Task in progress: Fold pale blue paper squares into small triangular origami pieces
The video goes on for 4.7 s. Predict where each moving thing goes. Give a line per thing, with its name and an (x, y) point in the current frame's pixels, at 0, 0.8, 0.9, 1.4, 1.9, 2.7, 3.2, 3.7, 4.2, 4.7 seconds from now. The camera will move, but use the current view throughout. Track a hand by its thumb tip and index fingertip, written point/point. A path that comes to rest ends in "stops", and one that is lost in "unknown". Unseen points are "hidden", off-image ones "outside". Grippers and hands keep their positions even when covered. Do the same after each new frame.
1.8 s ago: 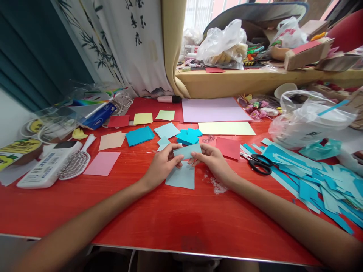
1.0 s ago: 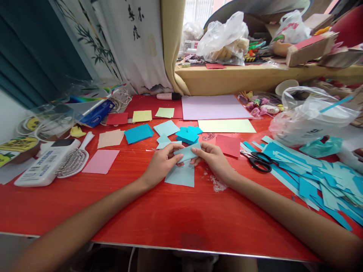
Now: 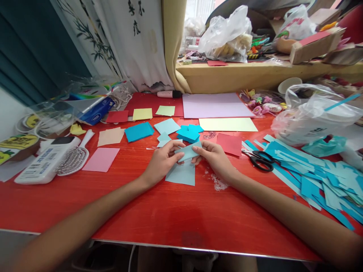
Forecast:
pale blue paper folded in half: (188, 151) (188, 151) (188, 151) (189, 153) (187, 176) (190, 168) (188, 175) (179, 165) (179, 165) (163, 138)
left hand: (185, 153)/(187, 147) (186, 153)/(185, 147) (186, 153)/(185, 147) (187, 155)/(187, 149) (193, 163)/(187, 163) (186, 155)/(181, 159) (187, 157)/(183, 163) (147, 118)/(148, 122) (181, 149)/(174, 156) (155, 130)/(157, 130)
right hand: (193, 147)/(192, 151) (192, 147)/(192, 152) (192, 147)/(192, 152) (191, 148)/(194, 153) (185, 166)/(191, 172) (188, 158)/(195, 166) (185, 164)/(194, 170) (186, 165)/(196, 175) (185, 161)/(195, 172) (189, 155)/(191, 167)

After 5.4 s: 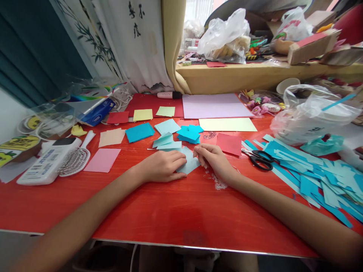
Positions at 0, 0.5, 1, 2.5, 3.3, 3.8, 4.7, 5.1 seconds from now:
pale blue paper square: (187, 161) (189, 157) (193, 156) (192, 149) (191, 152) stops
left hand: (186, 176)/(185, 166) (181, 161)/(191, 159) (184, 163)/(188, 163) (184, 151)/(185, 144) (190, 158)/(188, 147) (190, 158)/(189, 148) stops
right hand: (195, 146)/(195, 157) (200, 141)/(200, 153) (194, 148)/(189, 144) (195, 147)/(194, 148) (195, 147)/(194, 152) (195, 147)/(195, 152) stops

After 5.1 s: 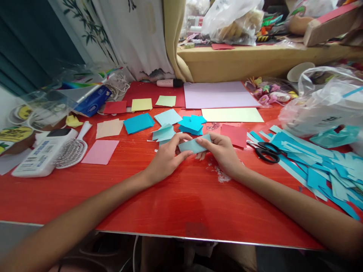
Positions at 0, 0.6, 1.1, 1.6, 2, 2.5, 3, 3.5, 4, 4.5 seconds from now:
pale blue paper square: (193, 144) (193, 146) (190, 155) (191, 161) (195, 171) (184, 159) (178, 148) (188, 160) (192, 143) (193, 152)
left hand: (193, 151)/(192, 141) (189, 147)/(187, 143) (191, 148)/(191, 147) (188, 145)/(185, 150) (193, 152)/(190, 153) (179, 138)/(177, 144) (170, 128)/(168, 135) (184, 141)/(184, 146) (190, 148)/(188, 136) (184, 143)/(178, 147)
right hand: (198, 139)/(198, 146) (196, 140)/(197, 146) (192, 147)/(198, 153) (191, 148)/(196, 153) (189, 155)/(198, 160) (188, 157)/(195, 163) (189, 160)/(198, 166) (185, 171)/(181, 140) (195, 152)/(186, 139) (193, 148)/(186, 149)

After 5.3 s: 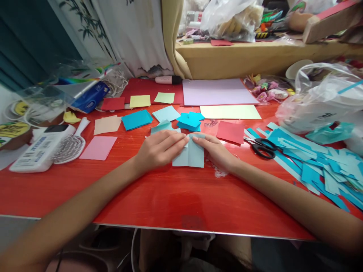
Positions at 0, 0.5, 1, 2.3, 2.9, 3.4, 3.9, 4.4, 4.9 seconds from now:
pale blue paper square: (189, 152) (191, 153) (192, 154) (196, 145) (192, 147) (192, 148) (192, 148) (191, 152) (190, 156)
left hand: (181, 147)/(191, 142) (183, 151)/(192, 147) (184, 152)/(194, 147) (189, 150)/(203, 135) (184, 137)/(190, 135) (186, 142)/(188, 136) (187, 142)/(189, 137) (187, 141)/(186, 145) (187, 142)/(184, 149)
right hand: (193, 136)/(187, 139) (192, 138)/(189, 145) (191, 138)/(186, 144) (192, 142)/(189, 138) (190, 142)/(184, 132) (190, 143)/(183, 131) (189, 143)/(183, 132) (188, 149)/(179, 135) (187, 152)/(177, 138)

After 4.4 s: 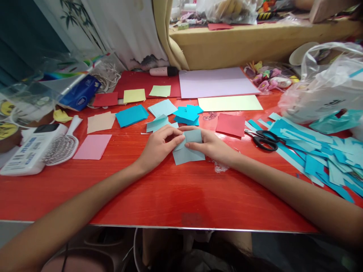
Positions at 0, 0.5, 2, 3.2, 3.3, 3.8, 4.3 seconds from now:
right hand: (185, 144)/(176, 130) (184, 148)/(174, 133) (188, 140)/(182, 128) (193, 136)/(181, 135) (193, 137)/(180, 136) (189, 132)/(184, 136) (187, 133)/(181, 129)

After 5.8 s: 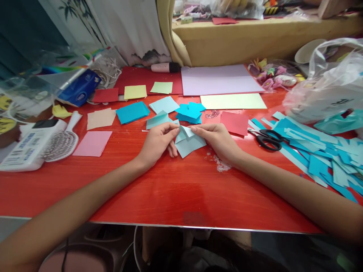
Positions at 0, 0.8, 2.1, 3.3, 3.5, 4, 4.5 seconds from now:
pale blue paper square: (189, 141) (189, 142) (190, 151) (191, 133) (189, 137) stops
left hand: (182, 129)/(183, 131) (183, 131)/(184, 133) (186, 134)/(183, 140) (189, 134)/(181, 141) (190, 134)/(182, 141) (185, 132)/(183, 140) (186, 130)/(184, 138)
right hand: (192, 127)/(185, 133) (190, 129)/(188, 139) (188, 135)/(188, 143) (191, 135)/(187, 120) (188, 140)/(182, 123) (189, 138)/(181, 122) (195, 129)/(186, 124)

